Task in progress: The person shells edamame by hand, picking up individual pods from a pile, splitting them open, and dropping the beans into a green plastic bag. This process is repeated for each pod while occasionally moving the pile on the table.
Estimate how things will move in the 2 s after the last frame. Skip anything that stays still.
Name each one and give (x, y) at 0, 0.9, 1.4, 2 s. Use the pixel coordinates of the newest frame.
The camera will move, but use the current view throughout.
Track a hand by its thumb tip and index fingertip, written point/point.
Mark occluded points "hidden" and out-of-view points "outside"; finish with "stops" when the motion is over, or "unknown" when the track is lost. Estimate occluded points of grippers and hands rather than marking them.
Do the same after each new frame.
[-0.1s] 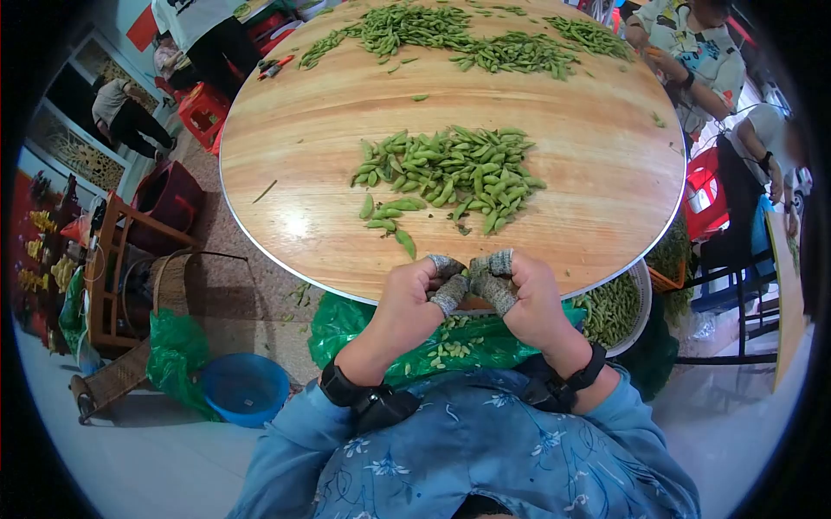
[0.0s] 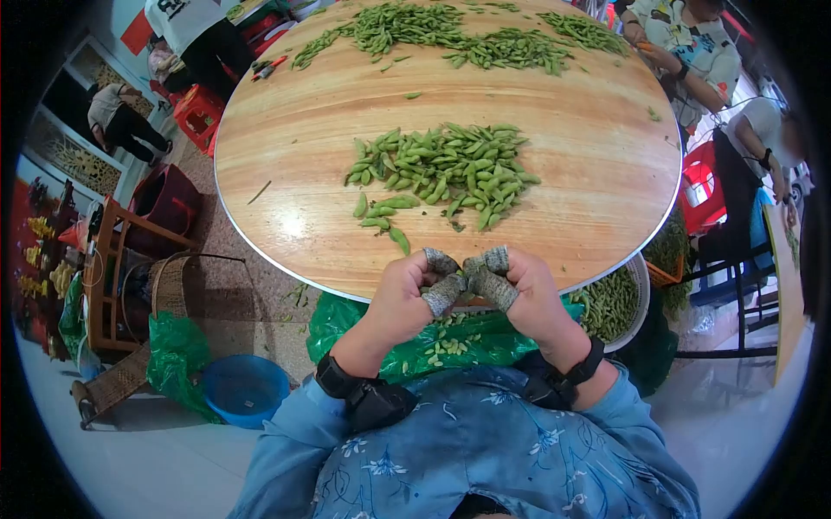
green edamame pod: (461, 272) (470, 281) (477, 279) (443, 332)
left hand: (461, 288)/(458, 274) (465, 297)/(464, 273) (474, 298)/(470, 272) (467, 329)/(463, 313)
right hand: (476, 280)/(472, 272) (488, 277)/(476, 267) (490, 277)/(482, 266) (571, 309)/(564, 295)

